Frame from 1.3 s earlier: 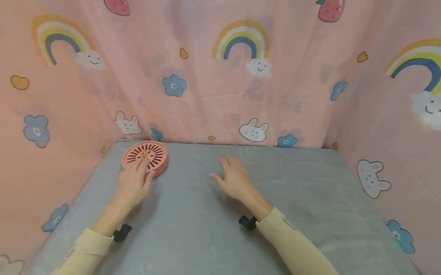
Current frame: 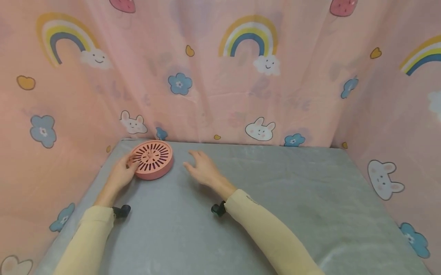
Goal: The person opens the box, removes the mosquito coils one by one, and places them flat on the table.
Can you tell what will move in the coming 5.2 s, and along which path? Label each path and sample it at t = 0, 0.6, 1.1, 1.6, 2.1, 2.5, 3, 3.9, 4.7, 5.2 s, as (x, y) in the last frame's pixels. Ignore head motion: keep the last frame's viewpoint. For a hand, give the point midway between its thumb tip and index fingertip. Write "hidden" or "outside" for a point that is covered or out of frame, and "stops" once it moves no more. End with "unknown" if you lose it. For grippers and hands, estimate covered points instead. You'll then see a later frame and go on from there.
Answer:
round pink box base: (152, 165) (153, 165) (152, 164) (158, 162) (172, 162) (184, 158) (203, 158) (234, 164) (238, 175) (239, 175)
pink slotted lid: (151, 156) (151, 156) (151, 157) (158, 154) (170, 153) (183, 150) (202, 150) (233, 156) (237, 168) (237, 169)
left hand: (144, 156) (144, 156) (145, 157) (150, 155) (162, 155) (175, 152) (194, 151) (225, 157) (230, 168) (230, 170)
right hand: (194, 157) (179, 155) (172, 157) (178, 155) (191, 155) (204, 151) (224, 151) (255, 157) (259, 169) (264, 165)

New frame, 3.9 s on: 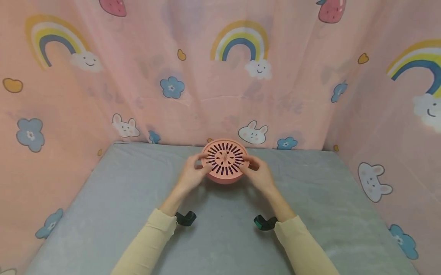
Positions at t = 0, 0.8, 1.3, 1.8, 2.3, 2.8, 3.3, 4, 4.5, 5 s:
round pink box base: (225, 167) (229, 178) stops
pink slotted lid: (225, 159) (229, 171) (230, 171) (230, 171) (230, 171) (229, 171) (231, 170) (254, 164) (269, 159) (268, 165)
left hand: (217, 159) (222, 171) stops
right hand: (247, 160) (251, 172) (256, 168) (246, 160) (234, 164) (234, 164) (238, 163) (259, 157) (273, 151) (273, 157)

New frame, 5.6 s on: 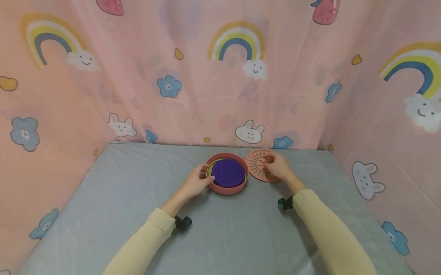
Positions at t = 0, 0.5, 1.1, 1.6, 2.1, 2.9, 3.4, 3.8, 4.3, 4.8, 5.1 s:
purple mosquito coil: (228, 173) (228, 173) (228, 173) (228, 173) (228, 173) (228, 173) (228, 173) (230, 172) (230, 170) (238, 167) (247, 165)
right hand: (268, 160) (272, 156) (258, 151) (239, 154) (231, 157) (228, 163) (228, 162) (231, 160) (238, 156) (249, 152) (259, 151)

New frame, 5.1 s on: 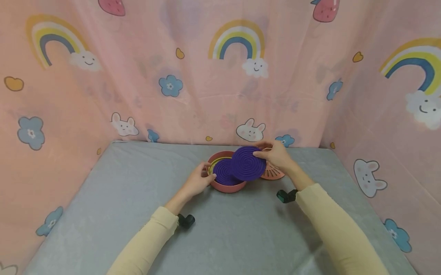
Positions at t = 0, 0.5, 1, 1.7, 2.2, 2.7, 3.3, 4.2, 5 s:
purple mosquito coil: (248, 163) (271, 162) (295, 162) (308, 173) (306, 177) stops
right hand: (260, 149) (283, 148) (310, 150) (323, 162) (321, 168) (320, 161) (300, 150) (256, 149) (233, 156)

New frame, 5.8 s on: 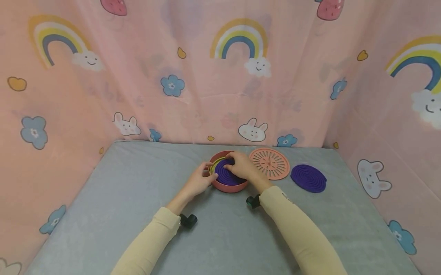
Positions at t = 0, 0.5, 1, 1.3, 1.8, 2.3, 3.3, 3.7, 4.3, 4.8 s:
purple mosquito coil: (231, 172) (232, 170) (233, 170) (233, 169) (242, 168) (257, 167) (294, 176) (316, 183) (335, 195) (342, 203)
right hand: (231, 161) (233, 159) (239, 157) (243, 156) (253, 156) (270, 156) (309, 166) (332, 174) (351, 188) (355, 195)

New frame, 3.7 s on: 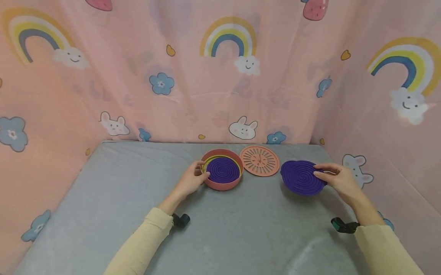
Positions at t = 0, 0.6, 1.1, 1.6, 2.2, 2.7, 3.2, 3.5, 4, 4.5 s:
purple mosquito coil: (305, 178) (322, 189) (329, 197) stops
right hand: (319, 169) (337, 182) (341, 188) (343, 188) (332, 178) (306, 168) (281, 163) (268, 160) (249, 157) (233, 154)

